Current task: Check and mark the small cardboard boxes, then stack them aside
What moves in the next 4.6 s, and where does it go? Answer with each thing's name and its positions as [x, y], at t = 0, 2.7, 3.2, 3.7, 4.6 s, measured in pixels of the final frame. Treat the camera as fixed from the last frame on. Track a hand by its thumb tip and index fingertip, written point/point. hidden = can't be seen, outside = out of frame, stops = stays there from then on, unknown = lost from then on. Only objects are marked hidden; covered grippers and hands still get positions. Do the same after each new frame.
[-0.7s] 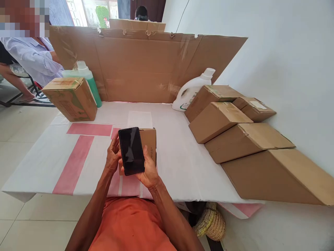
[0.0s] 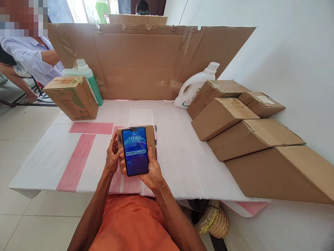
flat cardboard box with printed text: [150, 139] [64, 118] [67, 112] stops
black smartphone: [136, 151] [173, 154] stops
chunky taped cardboard box: [277, 174] [277, 174] [277, 174] [289, 174] [219, 159]
left hand: [125, 146]/[118, 133] [73, 129]/[65, 130] [77, 121]/[67, 121] [131, 126]/[117, 114] [180, 152]/[183, 136]
right hand: [148, 144]/[129, 150] [77, 137]/[80, 121] [127, 135]/[128, 129] [322, 190]/outside [200, 171]/[219, 153]

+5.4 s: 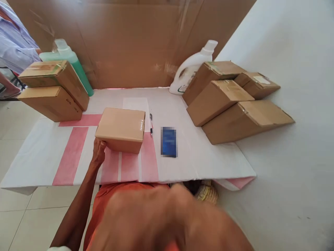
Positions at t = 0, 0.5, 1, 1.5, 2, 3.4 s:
chunky taped cardboard box: [121, 130] [120, 130] [125, 127] [123, 125] [122, 127] [128, 135]
left hand: [101, 144]/[107, 132] [96, 140]/[108, 127] [99, 145]/[109, 131] [114, 149]/[110, 128] [123, 150]/[109, 128] [115, 132]/[116, 111]

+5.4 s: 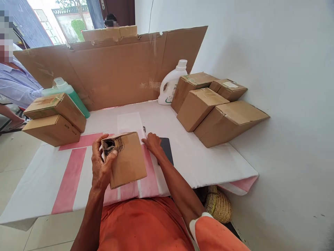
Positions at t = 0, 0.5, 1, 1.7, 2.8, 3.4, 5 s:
black smartphone: [166, 150] [166, 150] [166, 150] [166, 150] [166, 150] [164, 149] [115, 163]
black and clear pen: [145, 132] [135, 131] [127, 146] [132, 147] [143, 132] [141, 137] [141, 137]
chunky taped cardboard box: [125, 160] [127, 156] [129, 155] [130, 154] [123, 157] [124, 156] hidden
left hand: [115, 149]/[107, 136] [117, 145]/[108, 133] [123, 150]/[111, 132] [122, 150]/[111, 131] [112, 153]/[103, 136] [113, 153]/[104, 135] unknown
right hand: [144, 139]/[147, 139] [139, 127]/[138, 130] [128, 139]/[127, 141] [128, 143]/[129, 147] [143, 135]/[145, 138] [158, 156]/[171, 151] [130, 149]/[105, 163]

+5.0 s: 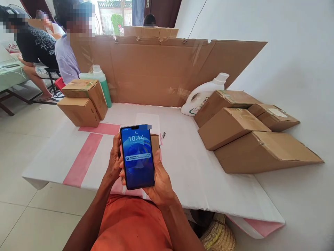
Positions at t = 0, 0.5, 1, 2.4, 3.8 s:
black smartphone: [137, 157] [136, 158] [159, 155] [178, 158] [178, 158]
chunky taped cardboard box: hidden hidden [134, 155] [138, 141] [96, 139]
right hand: [156, 148]/[127, 154] [156, 150]/[123, 161] [180, 149]/[148, 156] [141, 155]/[139, 150] [115, 151]/[110, 148]

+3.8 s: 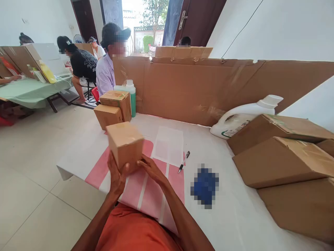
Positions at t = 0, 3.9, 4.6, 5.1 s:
chunky taped cardboard box: [126, 146] [106, 122] stops
narrow taped cardboard box: [297, 208] [160, 157] [175, 161] [163, 156]
right hand: [136, 160]/[132, 155] [182, 178]/[176, 163] unknown

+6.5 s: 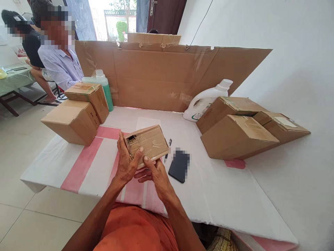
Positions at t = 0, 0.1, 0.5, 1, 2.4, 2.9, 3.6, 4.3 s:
black and clear pen: [168, 150] [168, 150] [168, 150] [168, 150] [167, 152] [179, 131] [208, 151] [199, 158]
narrow taped cardboard box: [147, 146] [145, 146] [134, 145] [142, 160] stops
left hand: [141, 148]/[122, 131] [137, 145]/[124, 129] [125, 134]/[120, 128] [151, 140]/[143, 138] [149, 139]/[149, 136] [150, 139]/[147, 135] [148, 141]/[146, 137] [142, 138]/[146, 137]
right hand: [147, 155]/[144, 154] [158, 152]/[152, 160] [144, 143]/[145, 137] [158, 161]/[156, 159] [171, 145]/[165, 146] [178, 141]/[176, 143] [221, 162]/[200, 145] [232, 150]/[192, 138]

